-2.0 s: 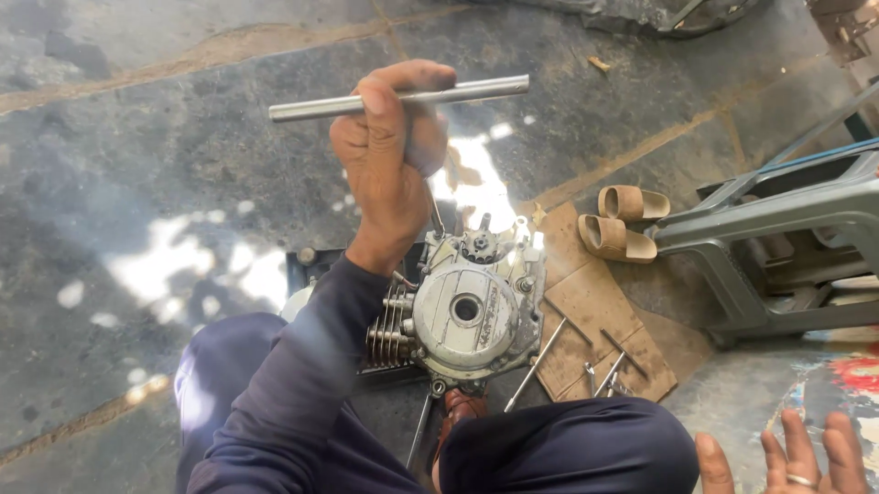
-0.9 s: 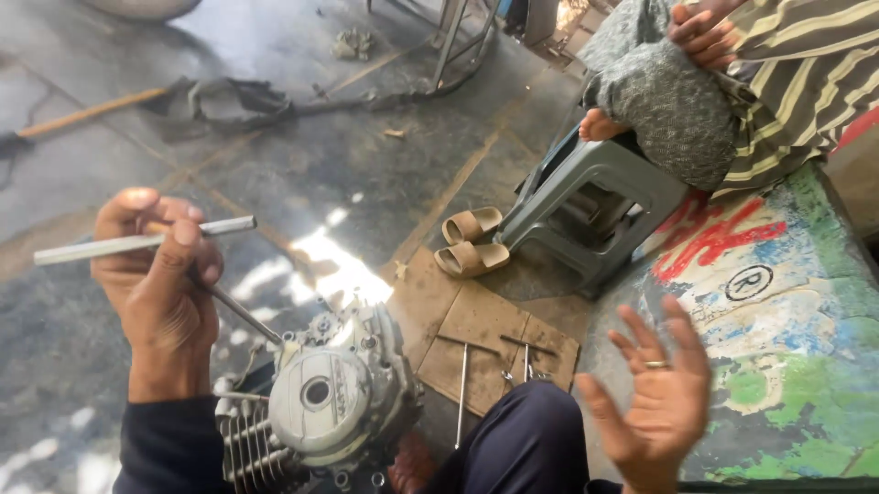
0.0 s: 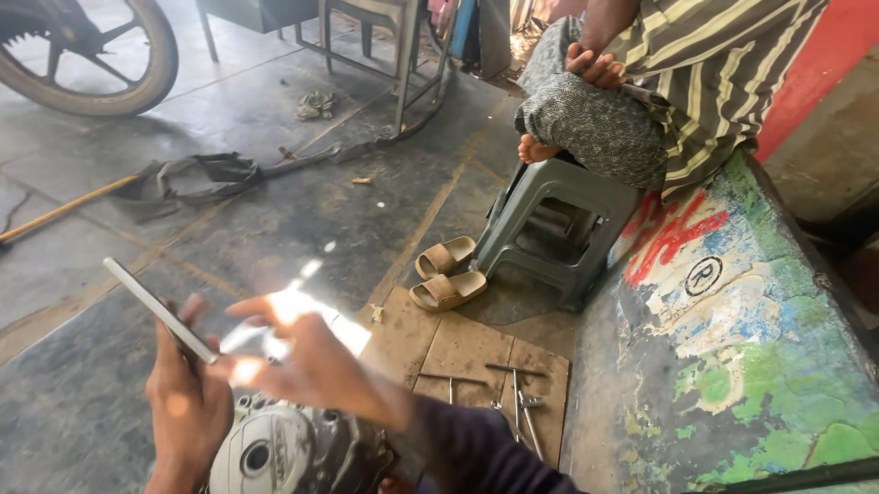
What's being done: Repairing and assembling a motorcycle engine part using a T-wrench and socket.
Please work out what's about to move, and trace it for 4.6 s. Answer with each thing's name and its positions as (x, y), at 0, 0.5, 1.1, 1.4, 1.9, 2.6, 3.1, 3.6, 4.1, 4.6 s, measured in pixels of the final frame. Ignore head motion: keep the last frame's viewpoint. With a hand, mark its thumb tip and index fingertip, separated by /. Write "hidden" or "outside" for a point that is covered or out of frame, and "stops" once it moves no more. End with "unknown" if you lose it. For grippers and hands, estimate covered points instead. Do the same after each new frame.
large steel T-handle socket wrench: (185, 336) (136, 379) (157, 352) (162, 349) (209, 333) (199, 320) (214, 314) (170, 351) (148, 354) (306, 309)
left hand: (201, 355)/(149, 308) (209, 400)/(204, 377) (204, 417)/(204, 384) (209, 393)/(197, 375) (210, 387)/(195, 372) (210, 384)/(206, 360) (223, 378)/(219, 357) (239, 409)/(233, 393) (232, 433)/(224, 423) (223, 412)/(204, 422)
right hand: (220, 377)/(231, 323) (146, 402)/(155, 374) (161, 383)/(158, 366) (164, 364)/(151, 344) (201, 360)/(197, 336) (190, 335)/(176, 321) (200, 337)/(194, 319) (186, 362)/(178, 348) (181, 353)/(164, 366) (464, 234)/(436, 235)

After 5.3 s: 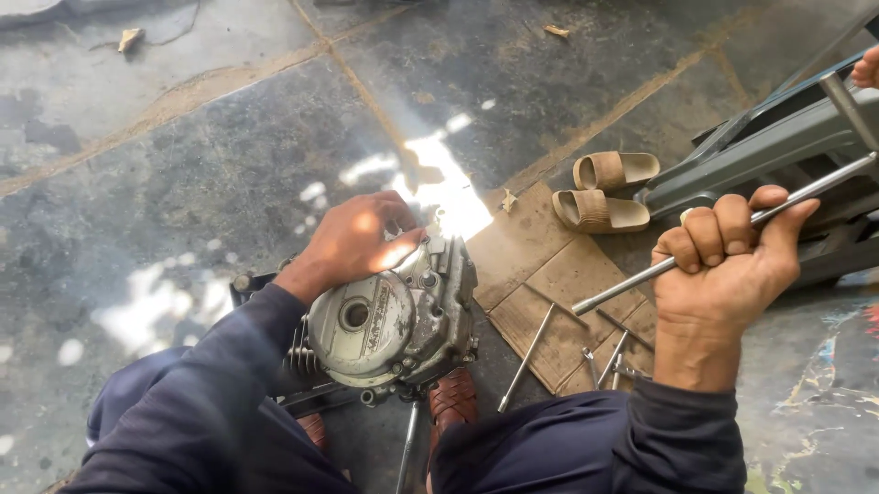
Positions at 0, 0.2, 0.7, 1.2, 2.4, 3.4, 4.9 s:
large steel T-handle socket wrench: (769, 213) (764, 206) (668, 158) (401, 157) (384, 163) (416, 154) (483, 181)
left hand: (420, 237)/(407, 237) (423, 244)/(412, 238) (404, 256)/(421, 233) (399, 259)/(420, 242) (412, 252)/(417, 236) (410, 260)/(416, 233) (428, 263)/(427, 252)
right hand: (822, 214)/(763, 218) (819, 208)/(746, 208) (663, 176)/(605, 160) (409, 154)/(385, 153) (389, 186)/(367, 164) (411, 176)/(430, 166) (419, 142)/(430, 145)

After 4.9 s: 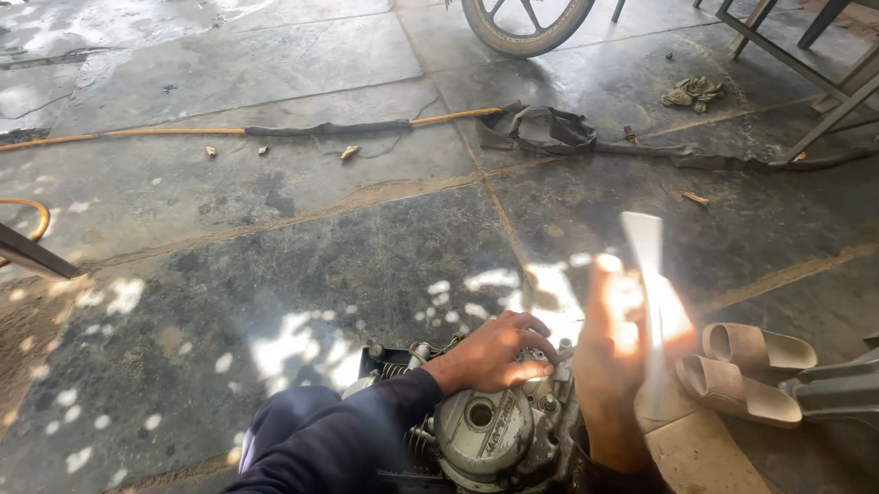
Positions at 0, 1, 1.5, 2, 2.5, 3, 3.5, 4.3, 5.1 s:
large steel T-handle socket wrench: (639, 322) (614, 295) (730, 406) (519, 368) (427, 326) (421, 347) (400, 339) (363, 347) (396, 348)
left hand: (549, 376)/(548, 366) (551, 371)/(552, 339) (420, 253)/(434, 239) (412, 404)/(439, 402) (435, 432)/(432, 419) (441, 440)/(436, 415) (414, 399)/(410, 389) (396, 393)/(400, 369) (431, 399)/(420, 396)
right hand: (588, 276)/(597, 280) (644, 275)/(631, 264) (835, 400)/(770, 412) (519, 382)/(492, 355) (362, 322)/(364, 296) (420, 298)/(381, 338) (406, 367)/(402, 325) (364, 381)/(374, 363) (504, 308)/(465, 293)

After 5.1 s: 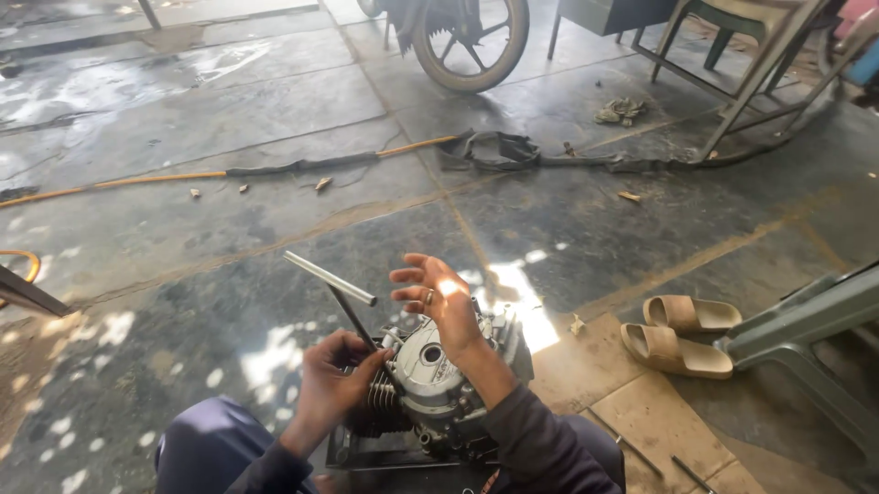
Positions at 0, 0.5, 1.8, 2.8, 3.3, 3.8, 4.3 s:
large steel T-handle socket wrench: (352, 316) (351, 307) (361, 312) (369, 299) (355, 325) (364, 307) (365, 314)
left hand: (384, 355)/(375, 355) (375, 348)/(372, 344) (388, 376)/(391, 361) (393, 372)/(387, 350) (393, 375)/(381, 364) (395, 377)/(386, 375) (399, 383)/(392, 375)
right hand: (429, 264)/(402, 261) (351, 345)/(371, 326) (341, 331)/(346, 310) (365, 316)/(355, 309) (355, 327)/(348, 322) (360, 322)/(355, 320) (364, 323)/(358, 325)

